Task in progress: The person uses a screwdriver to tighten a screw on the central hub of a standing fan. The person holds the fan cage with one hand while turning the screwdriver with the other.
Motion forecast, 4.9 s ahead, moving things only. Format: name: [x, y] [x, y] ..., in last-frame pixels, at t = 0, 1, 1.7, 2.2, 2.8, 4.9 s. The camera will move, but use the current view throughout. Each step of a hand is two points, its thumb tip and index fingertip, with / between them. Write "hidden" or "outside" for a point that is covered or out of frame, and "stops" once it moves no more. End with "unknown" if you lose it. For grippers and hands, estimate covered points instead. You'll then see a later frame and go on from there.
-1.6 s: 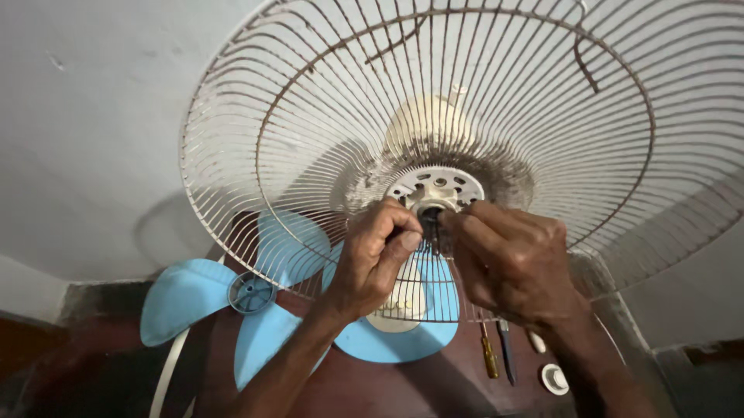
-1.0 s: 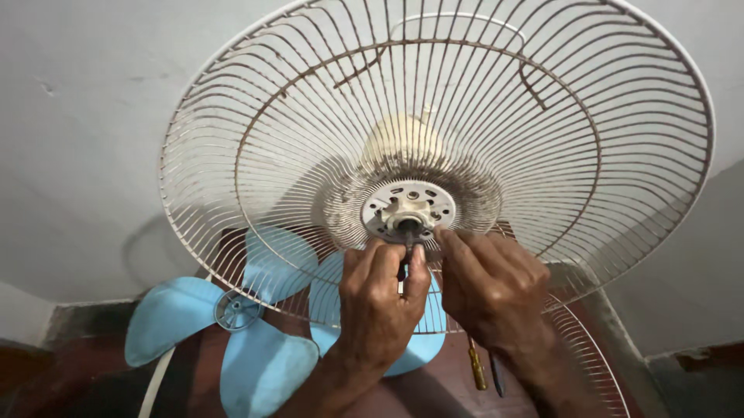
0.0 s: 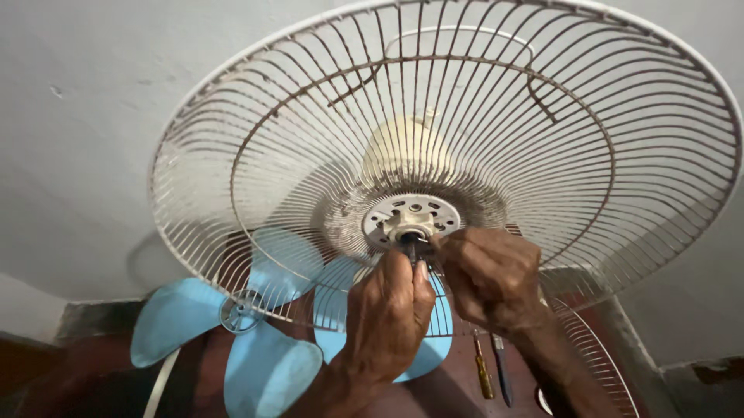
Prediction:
white wire fan cage with motor head: [413, 210] [403, 207] [405, 210] [406, 211] [405, 210] [428, 232]
slim brown metal hand tool: [430, 244] [432, 245] [459, 245] [446, 244] [446, 232] [505, 374]
left hand: [426, 272]/[414, 267] [246, 89]/[232, 130] [242, 97]/[223, 146] [248, 102]/[218, 150] [248, 98]/[218, 145] [242, 120]/[231, 151]
right hand: [451, 249]/[437, 244] [443, 247]/[440, 236] [463, 242]/[461, 249] [460, 256]/[454, 242] [463, 238]/[455, 245] [479, 375]/[482, 373]

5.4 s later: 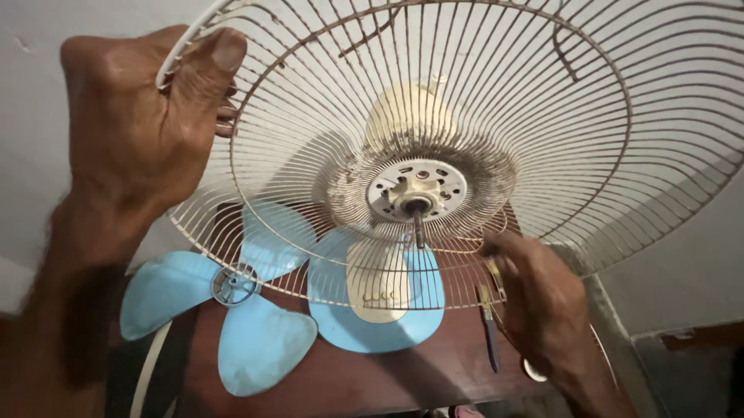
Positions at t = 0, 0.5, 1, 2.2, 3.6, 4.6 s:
yellow-handled screwdriver: [493, 269] [451, 210] [451, 196] [462, 194] [443, 210] [441, 219]
left hand: [234, 40]/[221, 82] [237, 49]/[213, 87] [228, 52]/[208, 86] [231, 25]/[230, 58] [218, 34]/[189, 89] [216, 39]/[189, 104]
right hand: [497, 269]/[495, 248] [453, 215]/[455, 208] [455, 208]/[452, 203] [474, 199]/[479, 204] [446, 211]/[450, 216] [443, 213]/[446, 227]

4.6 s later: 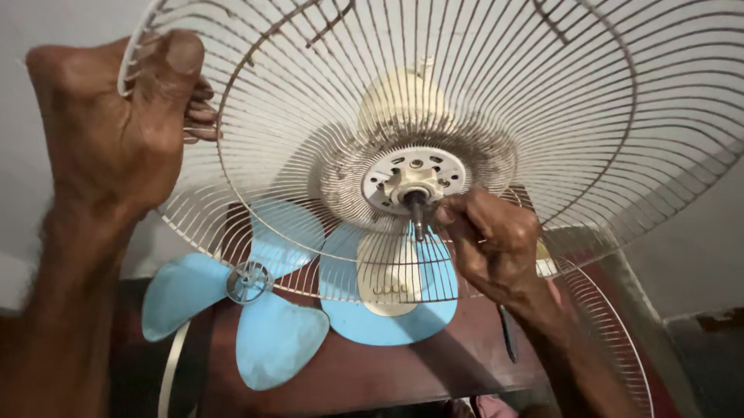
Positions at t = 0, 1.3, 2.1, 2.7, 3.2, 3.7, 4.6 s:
yellow-handled screwdriver: [442, 209] [439, 225] [428, 209] [417, 198] [426, 212] [434, 206] hidden
left hand: [191, 44]/[179, 111] [194, 47]/[188, 104] [174, 55]/[188, 92] [170, 37]/[186, 80] [184, 37]/[182, 95] [184, 46]/[191, 75] [228, 141]/[219, 124]
right hand: [444, 203]/[448, 216] [444, 225]/[446, 231] [431, 210]/[433, 223] [431, 197]/[428, 211] [434, 209]/[430, 208] [448, 209]/[443, 215] [438, 221]/[431, 213]

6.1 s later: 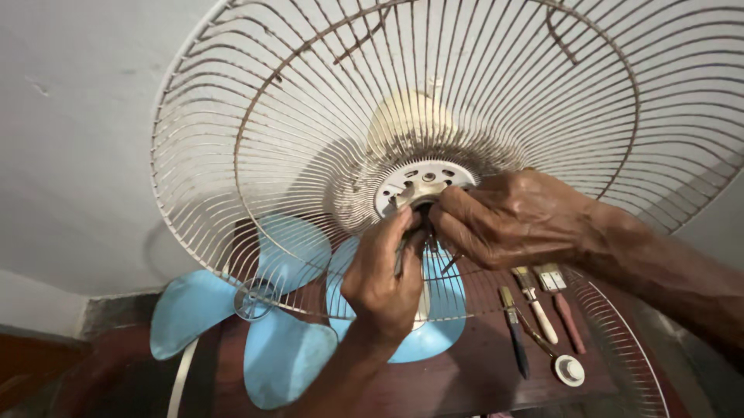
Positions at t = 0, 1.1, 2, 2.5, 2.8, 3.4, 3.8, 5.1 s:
yellow-handled screwdriver: [451, 262] [454, 232] [453, 247] [449, 245] [453, 244] [453, 239] stops
left hand: [411, 228]/[404, 210] [417, 228]/[407, 216] [427, 231]/[421, 216] [425, 233]/[427, 216] [424, 232]/[426, 217] [418, 229]/[431, 218] [417, 227]/[428, 217] [413, 224]/[423, 215]
right hand: [465, 211]/[457, 207] [471, 254]/[463, 226] [467, 259]/[457, 236] [453, 260]/[452, 233] [458, 261]/[457, 235] [462, 264]/[459, 233] [455, 257]/[454, 233] [454, 243]/[449, 228]

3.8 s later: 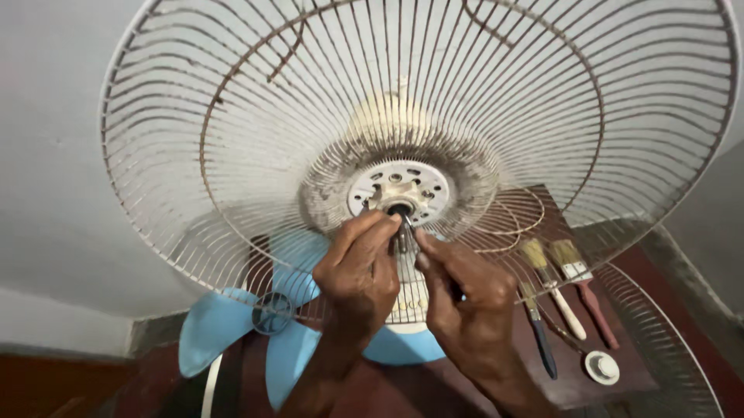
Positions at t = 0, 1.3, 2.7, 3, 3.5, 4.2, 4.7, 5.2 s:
white wire fan cage with motor head: [398, 179] [395, 178] [391, 177] [396, 173] [383, 167] [396, 170] [406, 172] [405, 173]
left hand: [386, 227]/[393, 216] [380, 224]/[387, 215] [383, 221]/[380, 212] [382, 219]/[380, 206] [357, 225]/[366, 206] [416, 249]/[394, 222] [414, 232]/[404, 220] [410, 231]/[396, 199]
right hand: [427, 254]/[421, 230] [419, 241]/[413, 226] [435, 234]/[422, 224] [430, 213]/[409, 198] [415, 223]/[417, 200] [397, 236]/[418, 213] [416, 214]/[421, 214] [431, 233]/[433, 211]

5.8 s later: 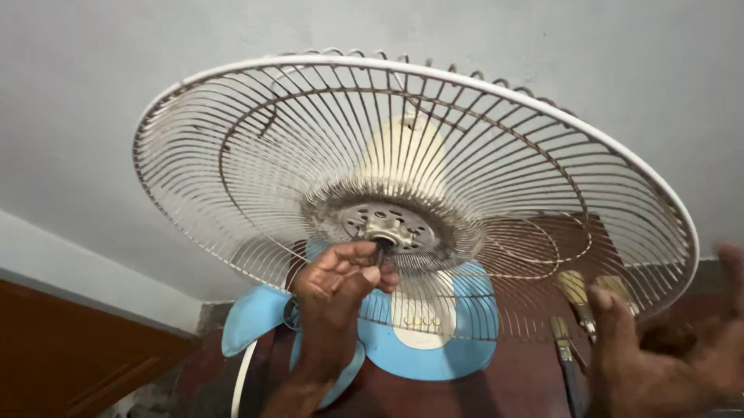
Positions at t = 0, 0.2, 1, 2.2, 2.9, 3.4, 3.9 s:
white wire fan cage with motor head: [388, 215] [392, 211] [383, 203] [384, 198] [372, 204] [369, 198] [366, 197]
yellow-handled screwdriver: hidden hidden hidden [438, 277] [430, 290] [437, 281] [444, 272]
left hand: [372, 272]/[374, 250] [381, 268]/[382, 246] [361, 244]/[380, 244] [367, 244]/[371, 227] [359, 247]/[357, 234] [347, 244]/[353, 227] [356, 244]/[358, 228]
right hand: [611, 301]/[638, 275] [606, 253]/[607, 241] [453, 300]/[465, 268] [408, 253]/[411, 238] [393, 245]/[403, 230] [385, 239]/[387, 225] [395, 250]/[391, 238]

